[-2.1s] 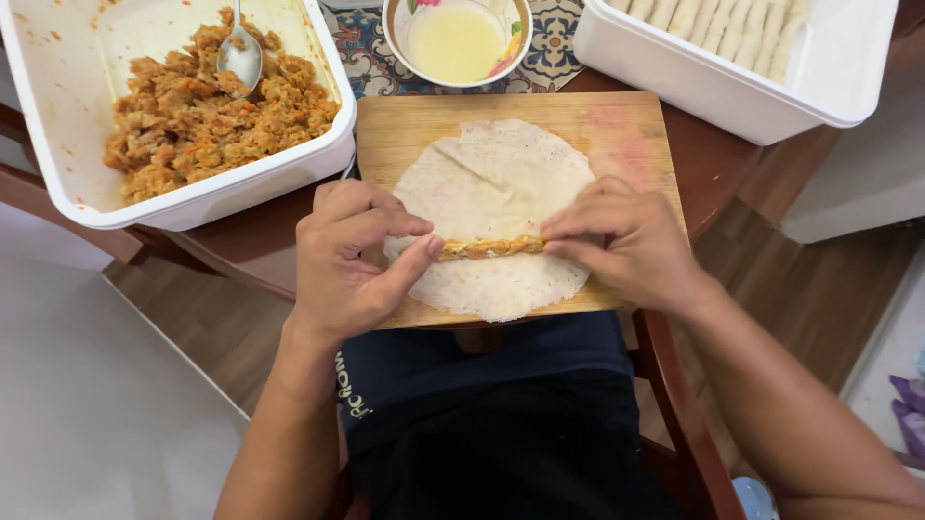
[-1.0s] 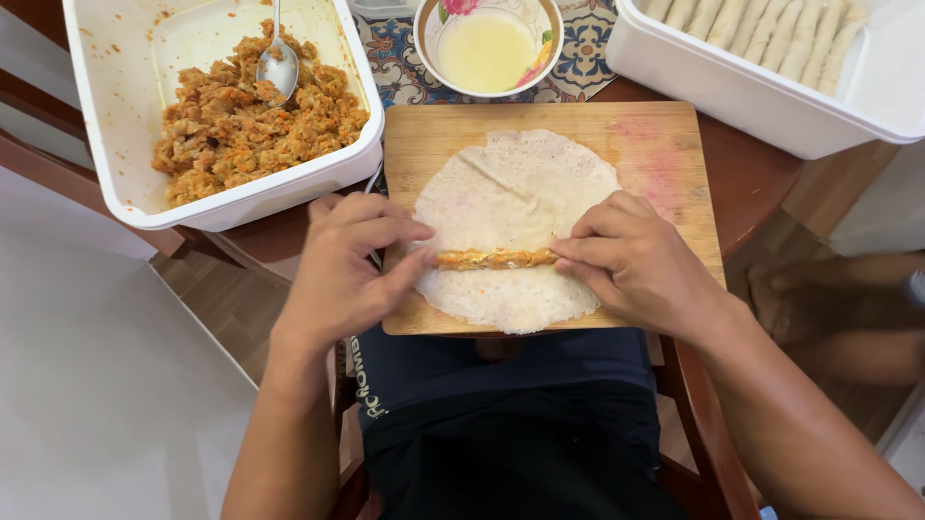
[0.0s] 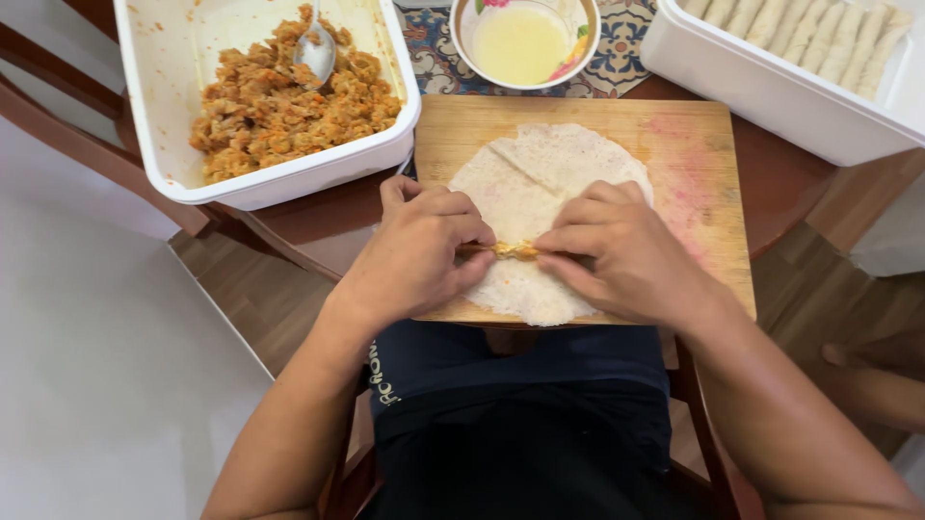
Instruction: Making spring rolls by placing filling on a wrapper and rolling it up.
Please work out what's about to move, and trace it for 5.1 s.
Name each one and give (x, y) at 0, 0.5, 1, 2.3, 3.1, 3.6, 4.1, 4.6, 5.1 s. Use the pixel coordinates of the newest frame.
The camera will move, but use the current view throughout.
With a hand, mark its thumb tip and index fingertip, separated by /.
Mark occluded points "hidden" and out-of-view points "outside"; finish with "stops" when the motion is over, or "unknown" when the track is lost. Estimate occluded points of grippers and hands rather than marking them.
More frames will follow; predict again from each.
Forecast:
round spring roll wrapper: (548, 221) (548, 221) (548, 221) (548, 221) (548, 221) (548, 221) (548, 221) (537, 216) (536, 194)
strip of orange filling: (515, 250) (519, 247) (507, 249) (512, 246) (512, 246) (528, 244) (538, 242) (532, 249) hidden
left hand: (487, 263)/(482, 252) (453, 251)/(456, 217) (467, 262)/(464, 244) (411, 229)/(402, 218) (412, 224)/(407, 213) (438, 236)/(427, 219) (460, 315)/(470, 240) (462, 283)/(459, 265) (462, 230)/(452, 210)
right hand: (545, 273)/(541, 245) (603, 252)/(593, 222) (567, 262)/(563, 233) (334, 108)/(313, 94) (604, 208)/(588, 203) (632, 235)/(625, 225) (643, 237)/(628, 223) (620, 299)/(611, 274) (617, 220)/(621, 206)

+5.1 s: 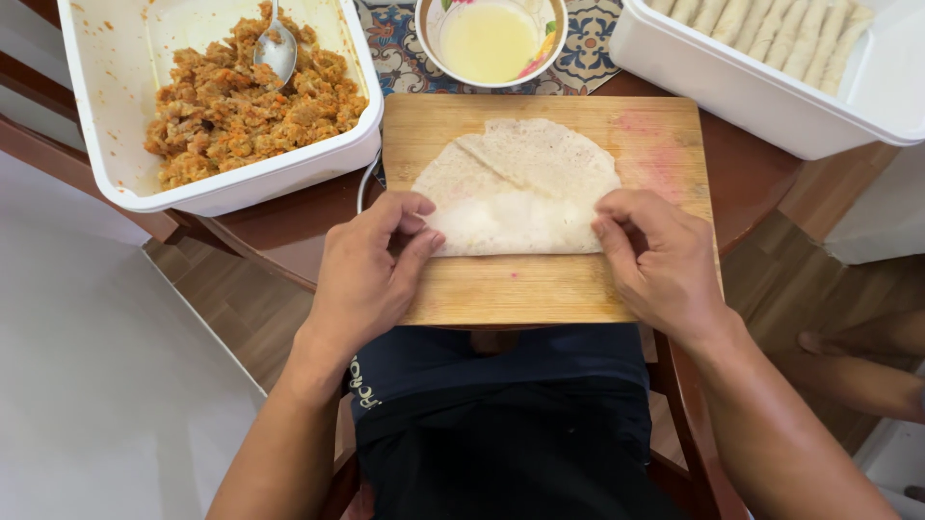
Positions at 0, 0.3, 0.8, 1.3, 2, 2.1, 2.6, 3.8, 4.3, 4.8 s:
left hand: (438, 233)/(428, 213) (428, 238)/(458, 222) (447, 263)/(457, 240) (422, 227)/(416, 229) (431, 217)/(416, 195) (430, 217)/(416, 203) (414, 224)/(380, 192) (425, 213)/(421, 186) (412, 232)/(374, 219) (428, 242)/(413, 228)
right hand: (597, 221)/(601, 206) (596, 243)/(567, 227) (558, 261)/(533, 236) (597, 245)/(595, 226) (600, 230)/(628, 223) (599, 228)/(625, 228) (592, 233)/(620, 218) (599, 243)/(607, 220) (591, 244)/(592, 231) (590, 251)/(591, 235)

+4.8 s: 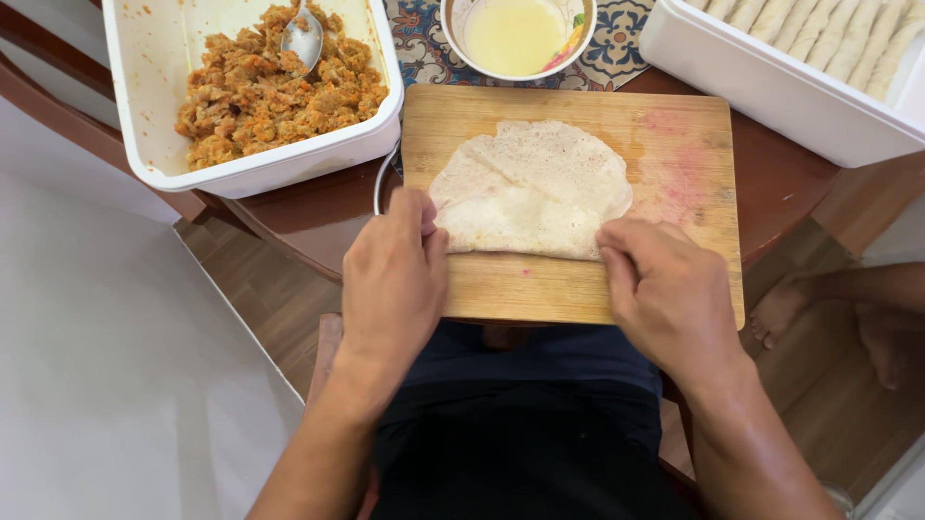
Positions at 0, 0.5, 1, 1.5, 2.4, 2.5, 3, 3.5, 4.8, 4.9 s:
round spring roll wrapper: (530, 195) (532, 185) (527, 181) (525, 175) (519, 169) (519, 170) (517, 173) (527, 162) (532, 174) (529, 176)
left hand: (438, 232)/(423, 217) (410, 247)/(438, 222) (419, 216)/(440, 203) (411, 220)/(435, 190) (425, 216)/(440, 198) (422, 214)/(435, 200) (427, 210)/(440, 195) (437, 202)/(465, 153) (460, 203)/(475, 180) (455, 199)/(473, 177)
right hand: (604, 248)/(606, 232) (634, 255)/(598, 228) (609, 227)/(591, 219) (621, 219)/(598, 203) (610, 222)/(581, 196) (608, 222)/(579, 196) (614, 204)/(583, 191) (612, 191)/(591, 167) (592, 213)/(590, 188) (592, 213)/(589, 189)

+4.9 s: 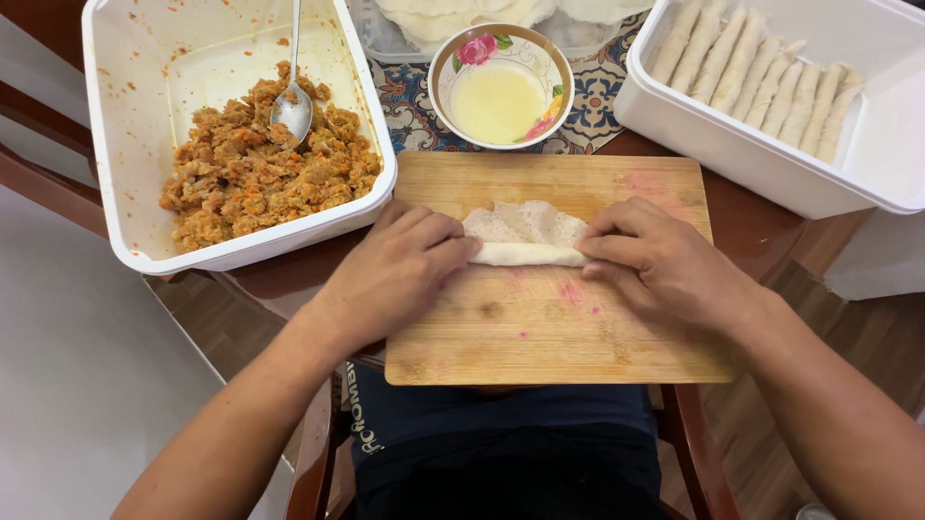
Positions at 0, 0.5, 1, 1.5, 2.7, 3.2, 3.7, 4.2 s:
round spring roll wrapper: (525, 243) (532, 230) (525, 231) (523, 225) (517, 228) (525, 223) (526, 226) (517, 226)
left hand: (455, 266)/(471, 245) (457, 249)/(468, 231) (440, 245)/(442, 234) (437, 241)/(439, 222) stops
right hand: (586, 276)/(582, 254) (608, 250)/(594, 235) (620, 244)/(609, 230) (617, 244)/(604, 223) (525, 184)/(484, 207) (564, 95)/(520, 106) (539, 155)/(518, 164) (566, 189)/(531, 206)

